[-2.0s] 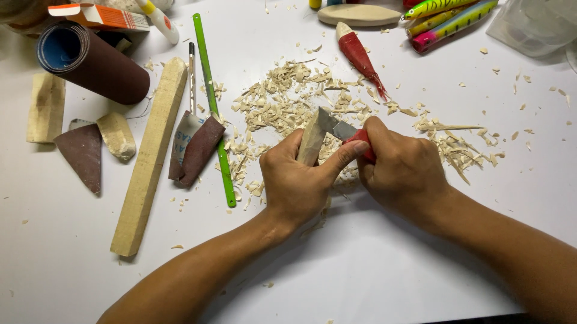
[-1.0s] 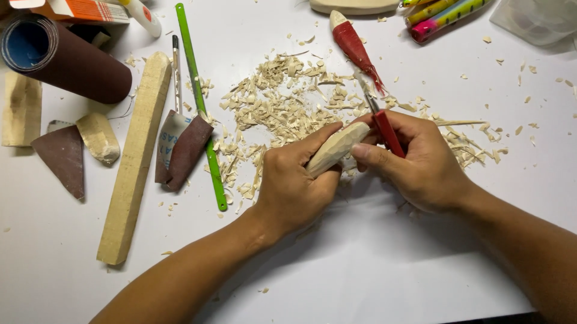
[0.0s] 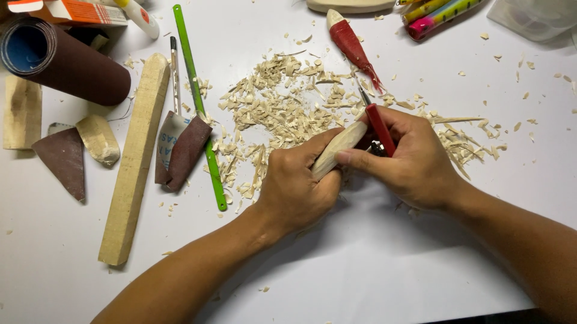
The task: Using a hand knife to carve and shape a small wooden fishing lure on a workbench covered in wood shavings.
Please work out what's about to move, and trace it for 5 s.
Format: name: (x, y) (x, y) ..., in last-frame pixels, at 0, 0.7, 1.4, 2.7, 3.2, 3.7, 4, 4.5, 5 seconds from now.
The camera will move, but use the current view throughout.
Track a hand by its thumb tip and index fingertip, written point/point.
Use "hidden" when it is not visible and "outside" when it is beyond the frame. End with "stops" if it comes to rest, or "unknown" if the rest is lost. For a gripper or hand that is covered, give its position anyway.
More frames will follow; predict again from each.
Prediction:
carved wooden lure blank: (338, 149) (331, 151) (324, 144) (314, 136) (302, 139) (307, 140) (307, 141) (304, 142) (300, 144)
red-handled utility knife: (376, 120) (386, 104) (381, 111) (360, 143) (348, 151) (350, 156) (349, 155) (347, 153) (345, 147)
left hand: (329, 170)/(353, 135) (352, 159)/(323, 136) (345, 153)/(320, 121) (331, 161)/(306, 87) (352, 171)/(305, 93) (352, 169)/(313, 101) (352, 168)/(316, 104) (349, 161)/(315, 110) (345, 155)/(304, 114)
right hand: (338, 157)/(352, 146) (362, 123)/(363, 140) (356, 129)/(355, 150) (366, 146)/(384, 154) (358, 154)/(372, 159) (361, 155)/(376, 158) (358, 150)/(375, 157) (361, 150)/(374, 158) (361, 150)/(367, 153)

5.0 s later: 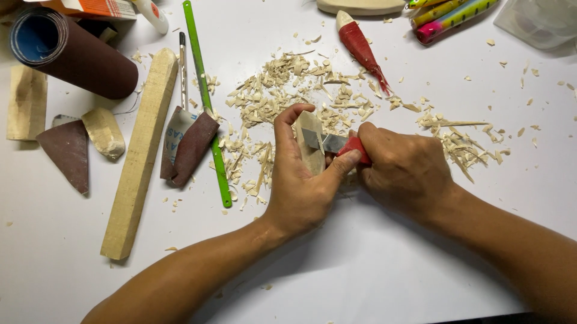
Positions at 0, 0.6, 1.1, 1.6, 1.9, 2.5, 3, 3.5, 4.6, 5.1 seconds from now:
left hand: (356, 155)/(316, 114) (361, 161)/(329, 102) (356, 157)/(328, 108) (357, 150)/(323, 120) (358, 156)/(322, 105) (364, 163)/(329, 112) (364, 158)/(322, 125) (365, 157)/(320, 133) (368, 174)/(327, 109) (365, 166)/(328, 121)
right hand: (368, 151)/(374, 155) (372, 153)/(381, 155) (371, 149)/(385, 154) (354, 146)/(384, 154) (359, 149)/(382, 154) (357, 151)/(380, 157) (371, 148)/(382, 156) (365, 149)/(380, 155) (350, 157)/(376, 160) (359, 150)/(377, 161)

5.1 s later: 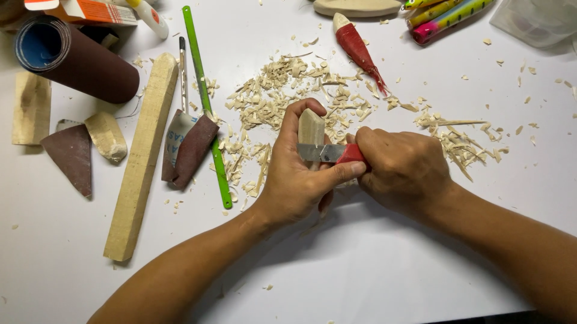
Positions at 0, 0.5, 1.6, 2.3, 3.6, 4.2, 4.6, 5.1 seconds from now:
carved wooden lure blank: (311, 140) (308, 142) (309, 145) (318, 145) (328, 144) (319, 137) (320, 131) (320, 128)
red-handled utility knife: (349, 154) (349, 151) (350, 148) (374, 121) (388, 117) (381, 142) (357, 157) (361, 151)
left hand: (363, 166)/(326, 121) (364, 161)/(323, 123) (359, 159)/(321, 128) (353, 152)/(324, 126) (359, 161)/(311, 103) (347, 159)/(321, 94) (358, 167)/(313, 88) (352, 151)/(335, 143)
right hand: (358, 150)/(375, 161) (364, 149)/(375, 157) (361, 145)/(376, 154) (395, 129)/(397, 136) (364, 149)/(369, 146) (354, 155)/(388, 162) (373, 165)/(383, 165) (378, 147)/(382, 155)

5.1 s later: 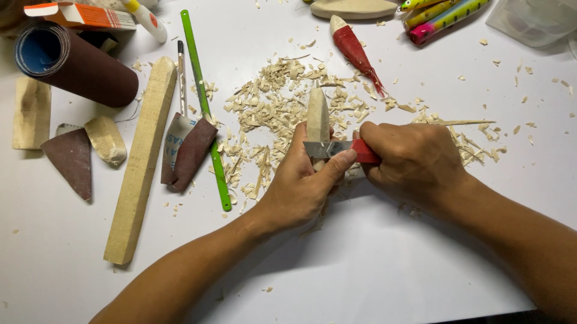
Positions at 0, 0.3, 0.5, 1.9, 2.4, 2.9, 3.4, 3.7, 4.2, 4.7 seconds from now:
carved wooden lure blank: (317, 129) (317, 128) (317, 131) (316, 131) (318, 126) (323, 128) (322, 128) (321, 128) (331, 132) (351, 147)
red-handled utility knife: (360, 151) (359, 148) (360, 143) (360, 148) (356, 151) (360, 148) (359, 145) (358, 141) (378, 132) (400, 108)
left hand: (350, 152)/(333, 143) (350, 149)/(325, 149) (348, 145)/(322, 152) (352, 144)/(325, 156) (353, 156)/(327, 144) (348, 149)/(332, 152) (349, 143)/(323, 161) (345, 140)/(327, 159) (335, 166)/(347, 166) (351, 171)/(361, 144)
right hand: (376, 147)/(380, 155) (368, 147)/(384, 154) (366, 146)/(383, 149) (370, 149)/(381, 155) (362, 149)/(377, 155) (376, 148)/(382, 152) (375, 150)/(383, 151) (373, 148)/(381, 149) (366, 139)/(360, 114) (373, 123)/(363, 135)

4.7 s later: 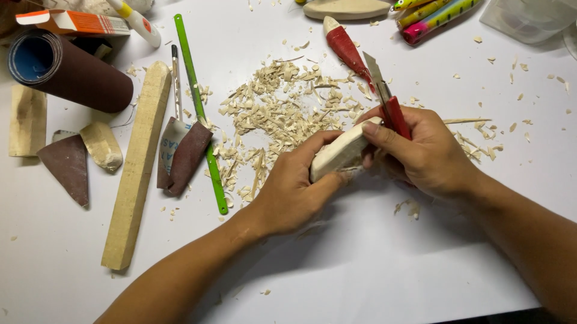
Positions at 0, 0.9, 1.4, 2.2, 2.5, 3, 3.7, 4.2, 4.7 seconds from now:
carved wooden lure blank: (343, 149) (330, 132) (332, 133) (327, 135) (320, 131) (317, 128) (316, 127) (314, 126) (305, 128)
red-handled utility knife: (392, 109) (390, 106) (394, 104) (364, 134) (355, 146) stops
left hand: (344, 173)/(353, 146) (334, 147)/(321, 122) (335, 151)/(316, 126) (340, 161)/(348, 147) (344, 164)/(339, 154) (334, 146)/(323, 159) (333, 144)/(320, 159) (335, 147)/(318, 159) (334, 137)/(321, 161)
right hand: (365, 125)/(356, 136) (364, 126)/(359, 129) (369, 120)/(363, 134) (360, 150)/(359, 130) (345, 156)/(371, 153) (342, 160)/(380, 157) (342, 159)/(379, 157) (342, 161)/(377, 158) (343, 155)/(377, 156)

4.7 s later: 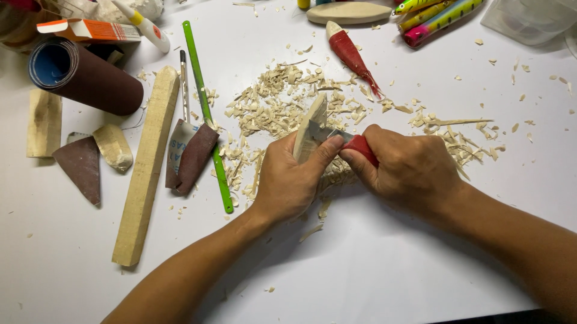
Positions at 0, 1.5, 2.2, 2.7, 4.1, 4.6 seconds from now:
carved wooden lure blank: (310, 129) (306, 128) (343, 152) (330, 137) (319, 145) (316, 142)
red-handled utility knife: (357, 145) (362, 138) (387, 123) (374, 136) (358, 159) (357, 158)
left hand: (339, 138)/(325, 161) (342, 135)/(307, 164) (334, 181)/(346, 143) (340, 152)/(327, 102) (353, 167)/(339, 107) (347, 160)/(330, 111)
right hand: (347, 156)/(381, 156) (353, 149)/(383, 153) (362, 141)/(362, 150) (359, 153)/(362, 179) (371, 164)/(382, 169) (372, 159)/(379, 163)

